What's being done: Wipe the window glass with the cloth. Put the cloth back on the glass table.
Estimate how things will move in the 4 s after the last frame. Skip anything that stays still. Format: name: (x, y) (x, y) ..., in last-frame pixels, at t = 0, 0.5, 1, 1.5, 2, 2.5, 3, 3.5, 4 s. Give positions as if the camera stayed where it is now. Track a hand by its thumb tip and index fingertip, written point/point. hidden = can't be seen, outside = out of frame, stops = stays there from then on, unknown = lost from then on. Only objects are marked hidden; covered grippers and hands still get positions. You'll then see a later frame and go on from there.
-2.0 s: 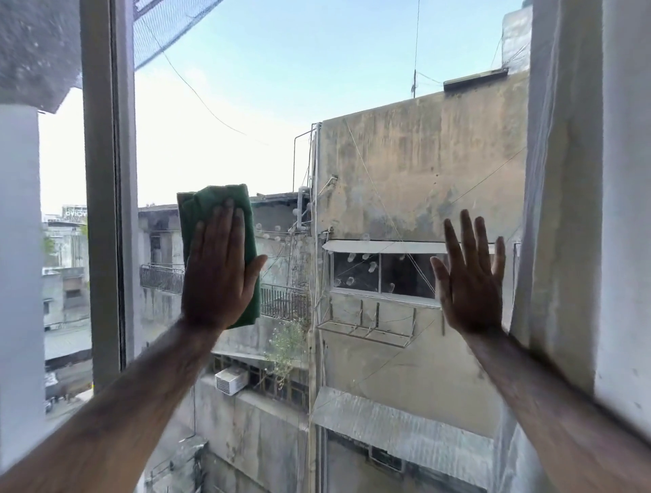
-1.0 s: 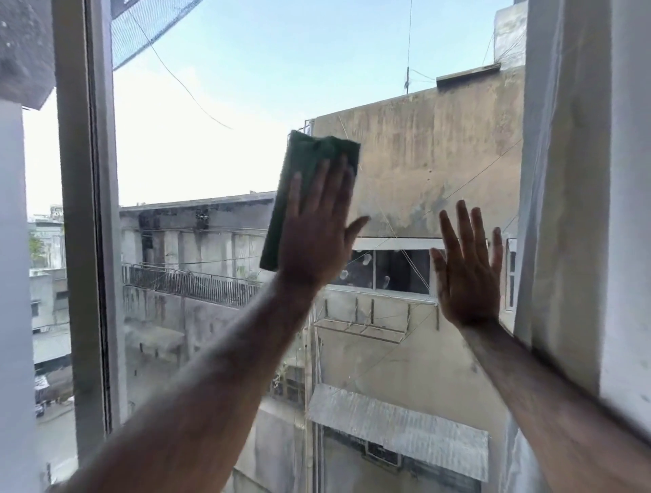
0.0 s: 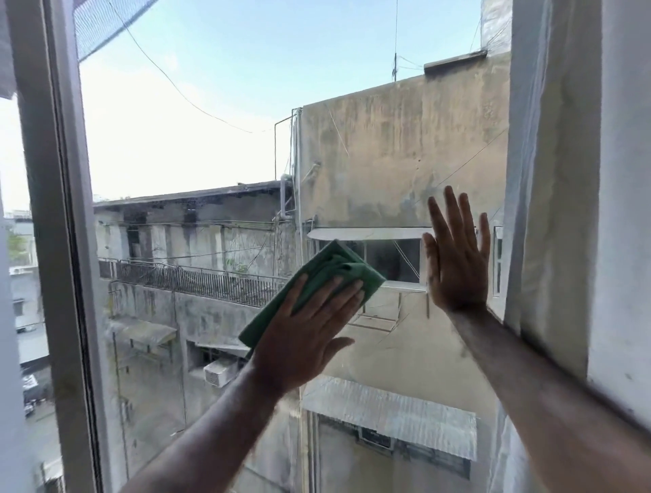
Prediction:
folded green cloth: (310, 303) (206, 158) (234, 293) (278, 159) (287, 300) (301, 306) (322, 295) (276, 334) outside
left hand: (350, 335)/(352, 288) (253, 146)/(215, 110) (275, 304)/(266, 263) (333, 158)/(299, 117) (328, 304)/(318, 263) (294, 253)/(292, 233) (294, 246)/(284, 227) (215, 326)/(207, 325) outside
right hand: (433, 232)/(438, 197) (431, 233)/(438, 197) (431, 233)/(438, 196) (430, 233)/(436, 197) (431, 234)/(437, 197) (431, 235)/(437, 199) (325, 316)/(344, 256) (332, 325)/(329, 316) outside

